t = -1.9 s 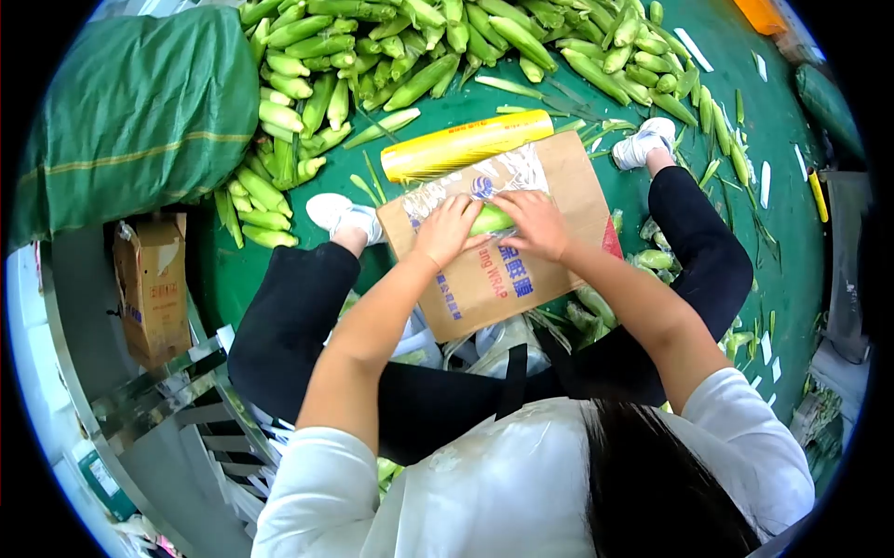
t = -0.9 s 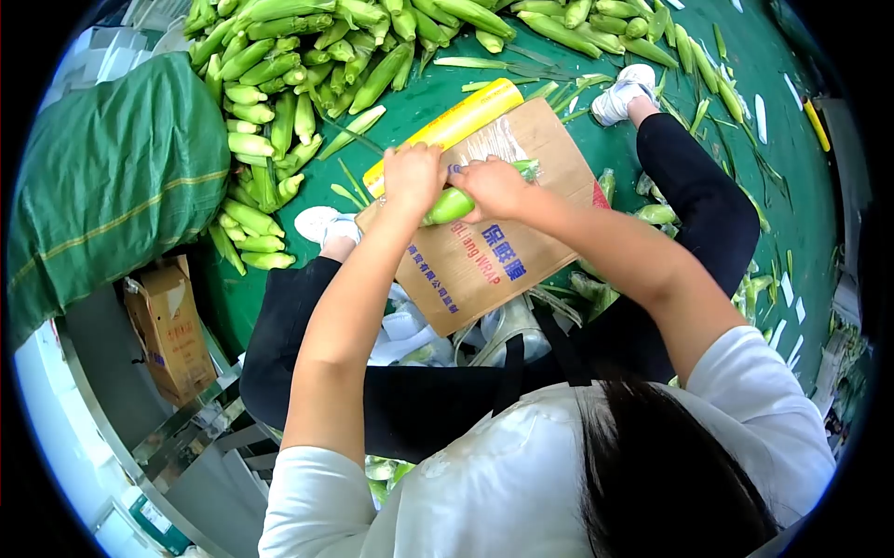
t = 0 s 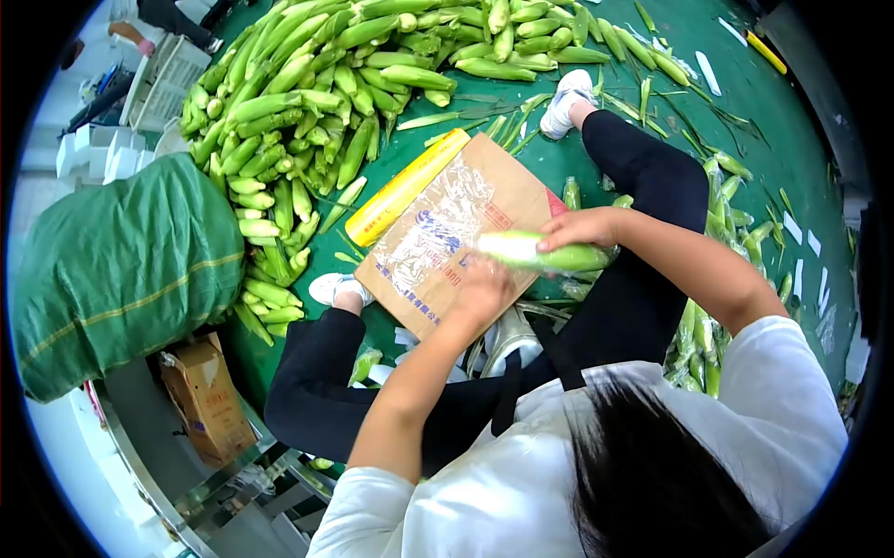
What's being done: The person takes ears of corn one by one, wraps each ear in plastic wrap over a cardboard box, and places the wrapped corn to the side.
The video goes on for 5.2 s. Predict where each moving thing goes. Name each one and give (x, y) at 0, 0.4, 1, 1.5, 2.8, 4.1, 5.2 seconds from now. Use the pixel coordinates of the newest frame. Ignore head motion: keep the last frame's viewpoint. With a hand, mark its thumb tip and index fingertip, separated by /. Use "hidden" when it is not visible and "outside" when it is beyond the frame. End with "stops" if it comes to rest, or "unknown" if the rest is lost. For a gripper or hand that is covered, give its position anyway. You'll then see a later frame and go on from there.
ear of green corn: (494, 68) (494, 68) (494, 68) (492, 81) (441, 229) (415, 233) (438, 232)
left hand: (505, 295)/(503, 260) (518, 292)/(518, 248) (520, 260)/(527, 225) (519, 258)/(523, 239) (432, 237)/(434, 213) (404, 278)/(394, 276) (355, 237)/(350, 228)
right hand: (538, 258)/(535, 264) (567, 286)/(543, 232) (666, 99)/(670, 79) (496, 96)/(509, 87) (508, 161)/(510, 163) (446, 231)/(417, 209) (420, 261)/(400, 242)

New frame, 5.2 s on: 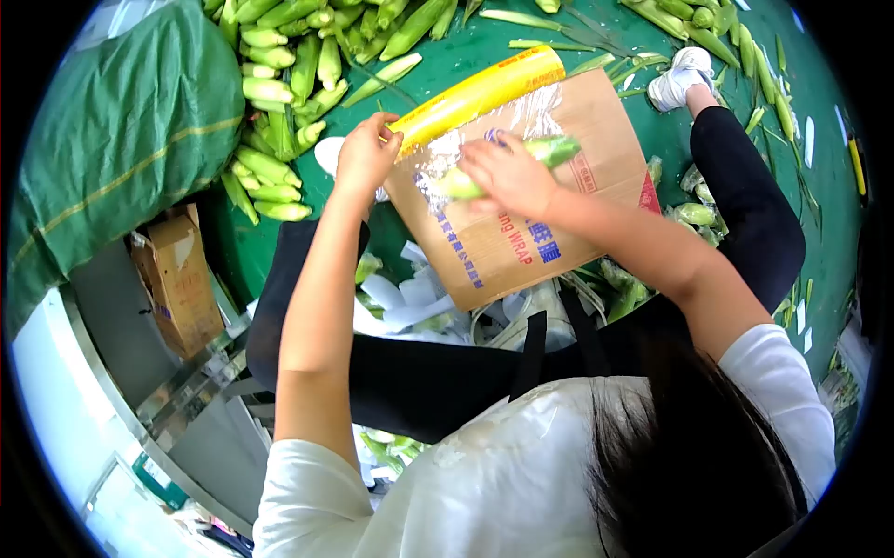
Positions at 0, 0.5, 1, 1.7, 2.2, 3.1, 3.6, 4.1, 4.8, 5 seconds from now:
ear of green corn: (510, 165) (512, 167) (542, 212) (522, 210) (505, 185) (648, 239) (688, 392) hidden hidden hidden
ear of green corn: hidden hidden hidden hidden hidden hidden hidden hidden (694, 26) (600, 87)
left hand: (400, 137)/(394, 122) (505, 198)/(484, 152) (499, 237)/(510, 203) (494, 236)/(493, 198) (487, 212)/(479, 174) (583, 259)/(602, 228) (650, 416)/(679, 331) (600, 259)/(618, 223) (596, 260)/(615, 244) (582, 157)/(595, 124)
right hand: (477, 195)/(460, 164) (515, 186)/(492, 147) (579, 144)/(598, 158) (659, 156)/(658, 166) (507, 209)/(484, 168) (653, 246)/(632, 238) (704, 407)/(737, 358) (794, 270)/(813, 257) (702, 49)/(696, 52) (658, 121)/(644, 119)

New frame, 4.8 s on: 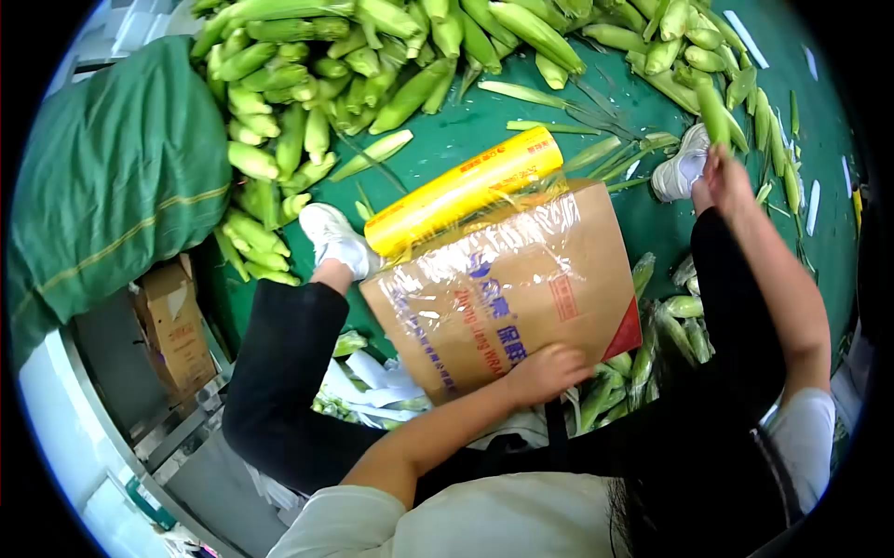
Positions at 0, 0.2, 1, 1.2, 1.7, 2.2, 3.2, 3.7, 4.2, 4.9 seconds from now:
ear of green corn: (714, 114) (595, 234) (459, 282) (439, 272) (467, 313) (494, 312) (490, 340) (545, 487) (593, 518) hidden
left hand: (567, 382)/(587, 369) (560, 312)/(578, 290) (459, 296)/(438, 264) (445, 343)/(429, 319) (414, 341)/(410, 338) (444, 306)/(437, 291) (520, 294)/(534, 263) (537, 308)/(559, 283) (556, 478)/(602, 493) (540, 338)/(550, 296)
right hand: (718, 142)/(711, 146) (651, 280)/(636, 270) (480, 283)/(468, 257) (497, 282)/(460, 258) (521, 313)/(482, 294) (473, 345)/(465, 325) (496, 369)/(496, 329) (579, 513)/(563, 481) (598, 546)/(561, 523) (774, 384)/(793, 378)

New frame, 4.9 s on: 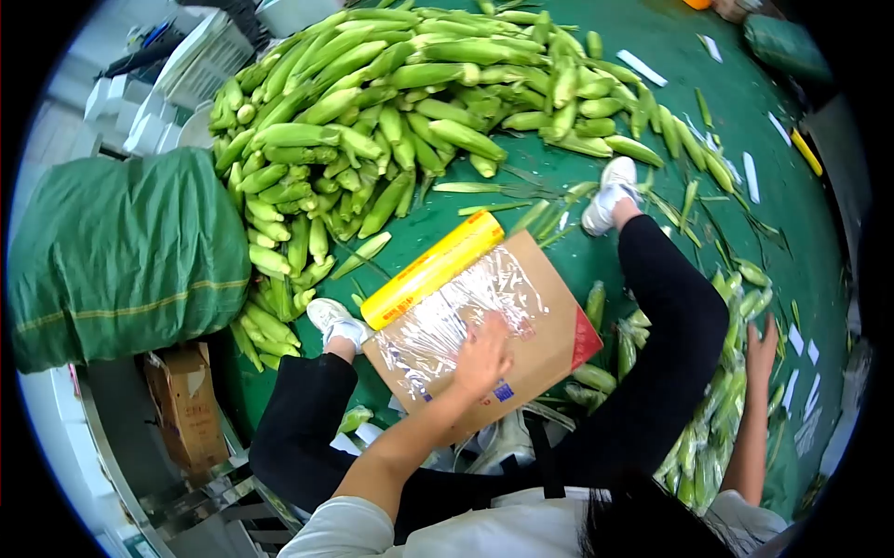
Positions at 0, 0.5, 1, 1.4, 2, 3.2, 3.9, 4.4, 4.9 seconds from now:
ear of green corn: (468, 139) (453, 136) (437, 291) (456, 315) (430, 344) (438, 312) (499, 415) (614, 411) (617, 522)
left hand: (509, 359)/(506, 322) (517, 377)/(526, 353) (407, 273)/(446, 269) (464, 332)/(444, 305) (426, 356)/(409, 339) (364, 274)/(360, 270) (476, 305)/(467, 273) (505, 433)/(524, 415) (581, 482)/(593, 478)
right hand: (752, 327)/(770, 311) (461, 159)/(480, 146) (513, 250)/(508, 251) (530, 303)/(542, 297) (458, 344)/(438, 323) (433, 327)/(427, 299) (497, 439)/(492, 424) (616, 356)/(560, 392) (596, 535)/(592, 497)

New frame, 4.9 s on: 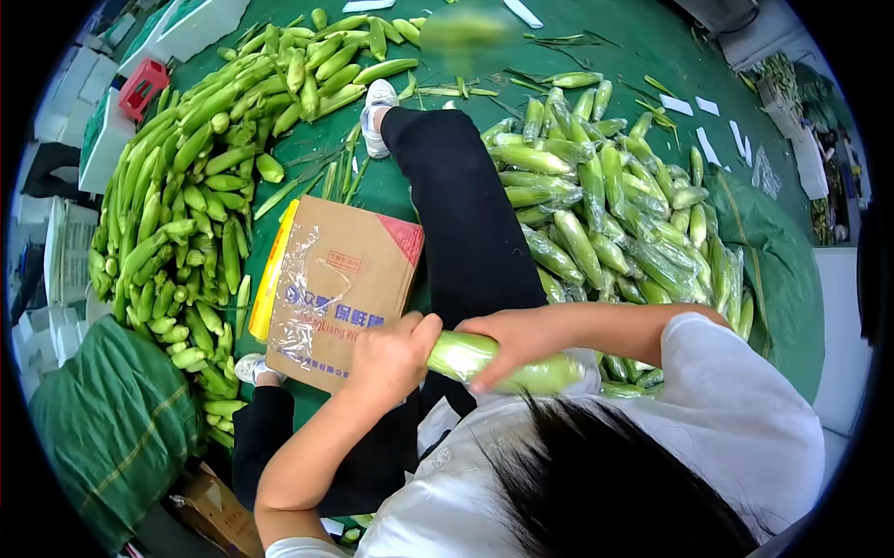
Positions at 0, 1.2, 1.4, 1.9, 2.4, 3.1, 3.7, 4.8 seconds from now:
ear of green corn: hidden (230, 274) (231, 273) (266, 304) (281, 289) (270, 308) (339, 330) (336, 314)
left hand: (424, 345)/(426, 333) (321, 307)/(296, 295) (320, 308)/(293, 296) (335, 333)/(313, 313) (290, 306)/(267, 282) (296, 346)/(286, 340) (320, 351)/(318, 353) (308, 282)/(302, 262)
right hand: (474, 389)/(456, 354) (238, 253)/(229, 251) (246, 263)/(232, 249) (266, 277)/(248, 262) (310, 224)/(317, 230) (295, 291)/(261, 294) (352, 306)/(325, 315) (330, 334)/(327, 321)

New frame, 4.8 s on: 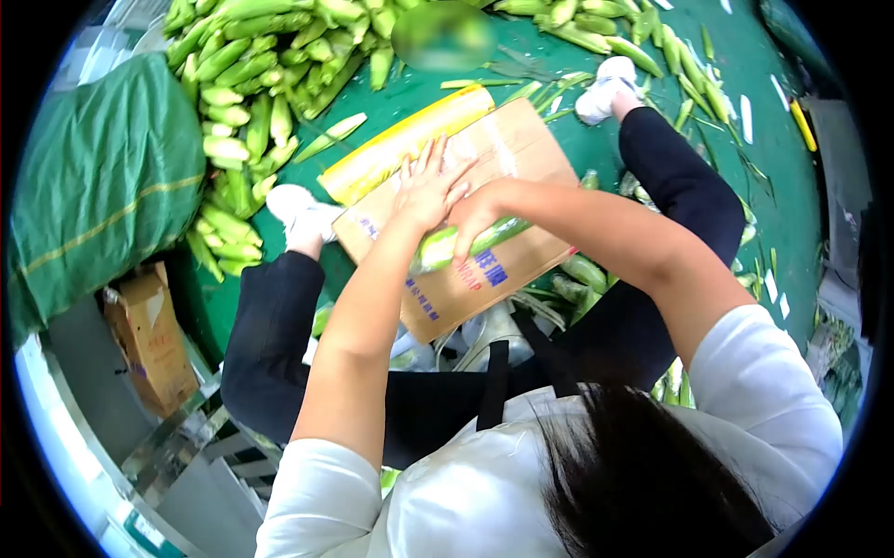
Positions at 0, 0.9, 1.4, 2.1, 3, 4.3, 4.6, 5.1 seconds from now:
ear of green corn: (472, 240) (611, 353) hidden hidden hidden hidden hidden hidden
ear of green corn: hidden hidden hidden (409, 23) (438, 190) (426, 208) (428, 164) (475, 253)
left hand: (467, 184)/(475, 159) (529, 334)/(552, 300) (488, 225)/(479, 175) (402, 165)/(383, 136) (432, 214)/(430, 170) (378, 205)/(359, 182) (359, 163)/(360, 157) (470, 198)/(479, 169)
right hand: (465, 264)/(451, 236) (617, 389)/(576, 351) (732, 325)/(752, 324) (406, 36)/(424, 30) (510, 147)/(510, 150) (418, 172)/(405, 139) (414, 195)/(405, 162) (487, 282)/(465, 265)

